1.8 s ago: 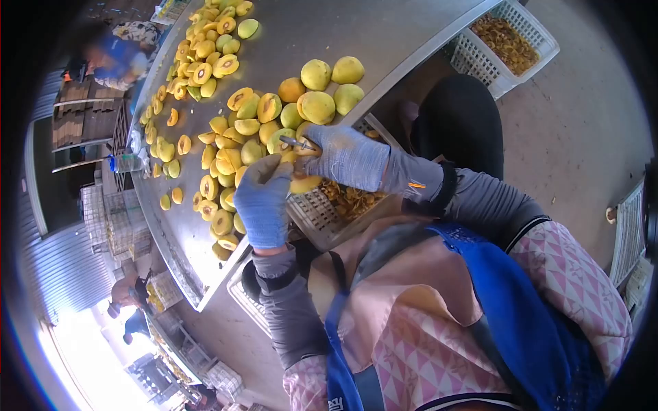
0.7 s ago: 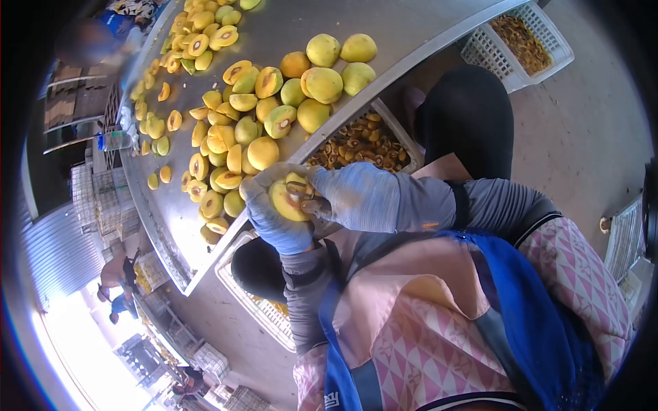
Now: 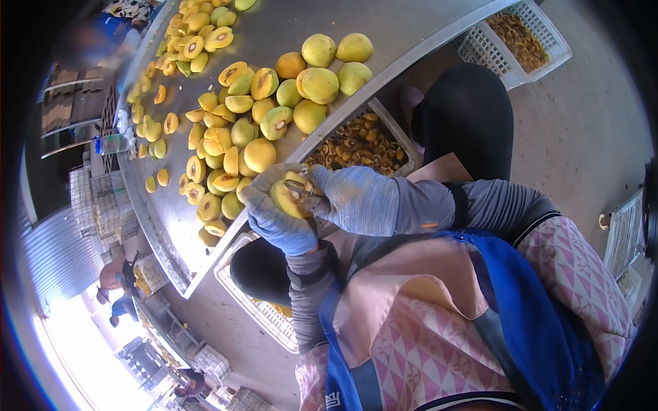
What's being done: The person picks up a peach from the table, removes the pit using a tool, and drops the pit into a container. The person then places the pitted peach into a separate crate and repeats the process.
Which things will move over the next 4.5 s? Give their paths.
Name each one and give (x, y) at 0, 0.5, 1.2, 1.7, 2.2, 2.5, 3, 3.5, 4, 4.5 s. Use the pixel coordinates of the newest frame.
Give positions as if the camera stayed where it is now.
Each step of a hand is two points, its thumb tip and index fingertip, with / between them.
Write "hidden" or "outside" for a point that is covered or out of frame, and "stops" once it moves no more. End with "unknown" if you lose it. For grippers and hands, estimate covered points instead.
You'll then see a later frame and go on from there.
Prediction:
yellow-green peach half: (290, 195) (294, 198) (293, 187) (297, 184) (299, 183) stops
left hand: (250, 195)/(278, 170) (269, 186)/(280, 177) (251, 187)/(284, 165) (263, 176)/(289, 164) (260, 175)/(293, 164) (262, 173)/(297, 159) (262, 170)/(300, 161) (270, 163)/(296, 163) (271, 174)/(296, 163) (268, 172)/(299, 161)
right hand: (306, 207)/(311, 179) (315, 213)/(313, 186) (313, 204)/(317, 183) (318, 205)/(323, 181) (323, 204)/(326, 179) (315, 197)/(316, 174) (320, 204)/(322, 180) (330, 201)/(322, 177) (329, 206)/(323, 180) (330, 209)/(322, 187)

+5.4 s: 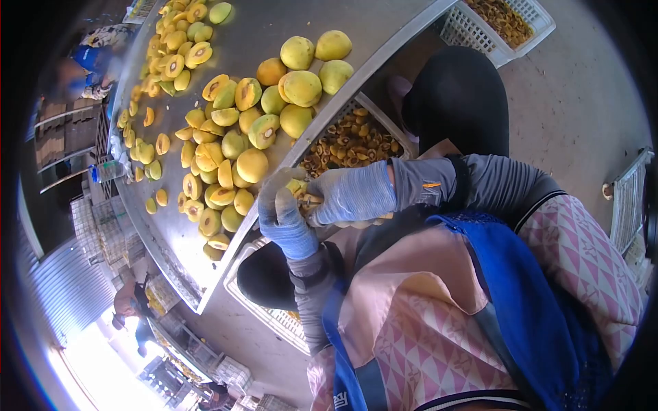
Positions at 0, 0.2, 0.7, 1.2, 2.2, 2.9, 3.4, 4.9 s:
metal pitting tool: (309, 200) (306, 197) (306, 195) (307, 203) (320, 203) (315, 201) (272, 182) (296, 199)
yellow-green peach half: (297, 192) (291, 190) (292, 189) (294, 194) (242, 279) hidden hidden hidden
yellow peach half: (223, 196) (223, 196) (223, 196) (223, 196) (223, 196) (209, 196) (261, 204) (286, 198)
left hand: (273, 194)/(287, 174) (279, 196)/(281, 169) (276, 190)/(275, 175) (279, 192)/(280, 179) (206, 290)/(227, 256) (220, 195)/(207, 200) (256, 209)/(252, 194) (261, 190)/(270, 180)
right hand: (312, 225)/(324, 223) (306, 219)/(327, 223) (325, 208)/(314, 185) (321, 214)/(324, 196) (328, 214)/(329, 193) (323, 211)/(331, 190) (273, 212)/(281, 189) (308, 213)/(304, 194)

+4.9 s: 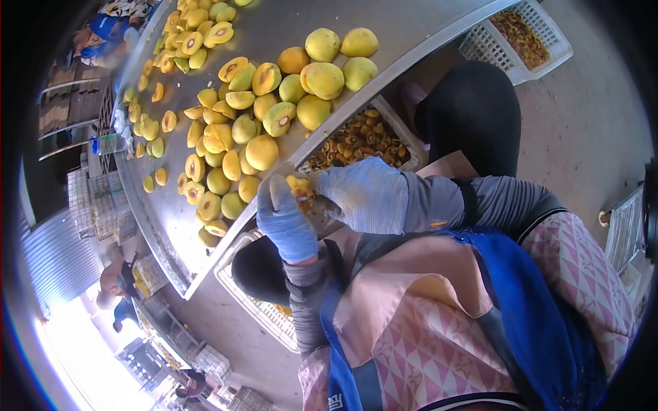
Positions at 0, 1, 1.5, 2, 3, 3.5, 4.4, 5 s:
metal pitting tool: (309, 191) (331, 201) (299, 185) (293, 182) (322, 193) (337, 202) (289, 192) (306, 197)
orange-yellow peach half: (231, 165) (231, 165) (221, 176) (277, 186) (295, 186) hidden hidden hidden
yellow peach half: (249, 188) (249, 188) (249, 188) (249, 188) (249, 188) (249, 188) (265, 201) (290, 195)
left hand: (274, 178)/(282, 169) (212, 257)/(197, 247) (219, 180)/(217, 160) (236, 196)/(264, 159) (258, 181)/(285, 159) (225, 292)/(220, 291) (237, 192)/(265, 166) (259, 181)/(287, 165)
right hand: (320, 206)/(318, 187) (348, 202)/(342, 191) (311, 202)/(310, 179) (304, 196)/(312, 178) (327, 195)/(329, 209) (349, 211)/(346, 196) (303, 211)/(299, 188) (318, 210)/(313, 189)

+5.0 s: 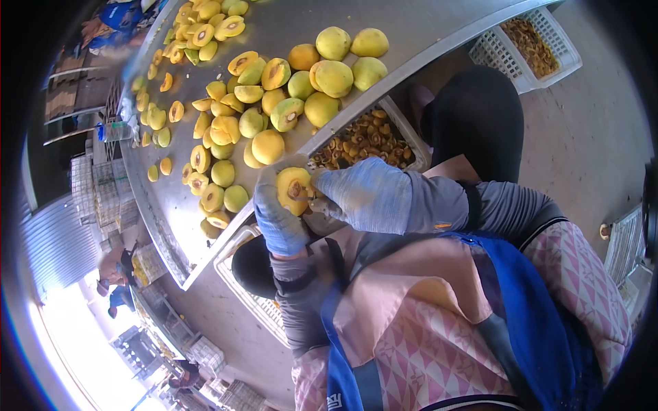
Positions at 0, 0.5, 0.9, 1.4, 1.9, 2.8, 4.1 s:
metal pitting tool: (311, 192) (320, 192) (335, 196) (331, 195) (322, 185) (302, 169) (312, 180)
yellow peach half: (294, 190) (309, 180) (267, 243) hidden hidden hidden hidden
yellow peach half: (251, 155) (251, 155) (251, 155) (251, 155) (246, 158) (282, 177) (299, 179)
left hand: (264, 174)/(293, 161) (282, 171)/(302, 158) (238, 240)/(255, 222) (204, 229)/(194, 221) (255, 166)/(242, 145) (258, 182)/(265, 151) (262, 180)/(284, 153)
right hand: (321, 206)/(318, 185) (327, 198)/(335, 196) (345, 199)/(353, 186) (340, 203)/(345, 185) (333, 199)/(338, 182) (311, 187)/(313, 167) (322, 200)/(326, 181)

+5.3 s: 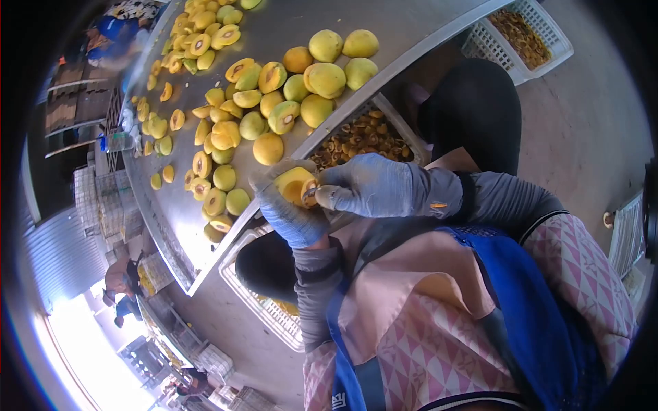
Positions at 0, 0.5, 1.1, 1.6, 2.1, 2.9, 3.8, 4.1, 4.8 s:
metal pitting tool: (314, 192) (342, 191) (315, 124) (314, 149) (313, 157) (310, 162) (313, 182) (308, 158) (308, 155)
greenish peach half: (284, 117) (284, 117) (291, 141) (293, 169) (289, 170) (294, 165) (292, 168) (289, 164) (289, 162)
left hand: (252, 184)/(290, 165) (222, 262)/(211, 260) (303, 143)/(294, 132) (283, 165)/(264, 150) (277, 164)/(279, 145) (275, 168)/(274, 146) (284, 158)/(292, 143) (291, 154)/(273, 141) (270, 160)/(274, 141)
right hand: (321, 198)/(323, 196) (352, 203)/(356, 186) (313, 144)/(325, 126) (309, 173)/(316, 159) (322, 171)/(330, 154) (314, 177)/(315, 172) (322, 198)/(326, 179) (313, 174)/(314, 161) (305, 166)/(298, 160)

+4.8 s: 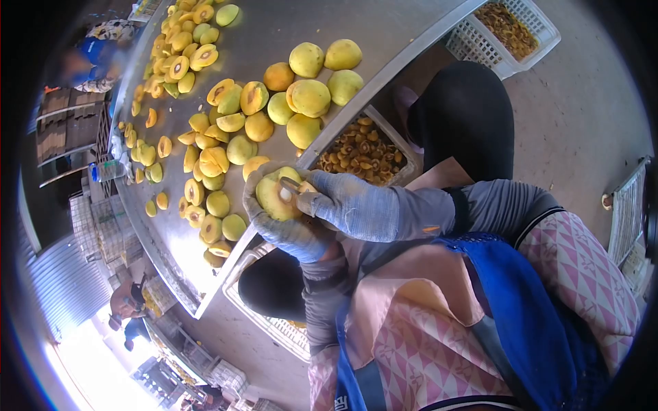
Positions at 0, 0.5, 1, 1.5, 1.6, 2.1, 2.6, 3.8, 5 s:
metal pitting tool: (298, 187) (301, 192) (303, 194) (308, 201) (304, 206) (297, 192) (300, 198) (310, 203) (283, 196)
left hand: (260, 197)/(261, 173) (273, 199)/(272, 173) (255, 200)/(273, 173) (272, 189)/(270, 175) (287, 192)/(286, 169) (284, 191)/(266, 180) (267, 195)/(268, 177) (198, 170)/(189, 164) (225, 210)/(244, 177)
right hand: (295, 201)/(288, 191) (304, 215)/(304, 196) (309, 216)/(311, 200) (318, 221)/(319, 198) (314, 225)/(314, 200) (299, 218)/(298, 200) (306, 219)/(311, 200) (318, 220)/(326, 198) (291, 210)/(302, 199)

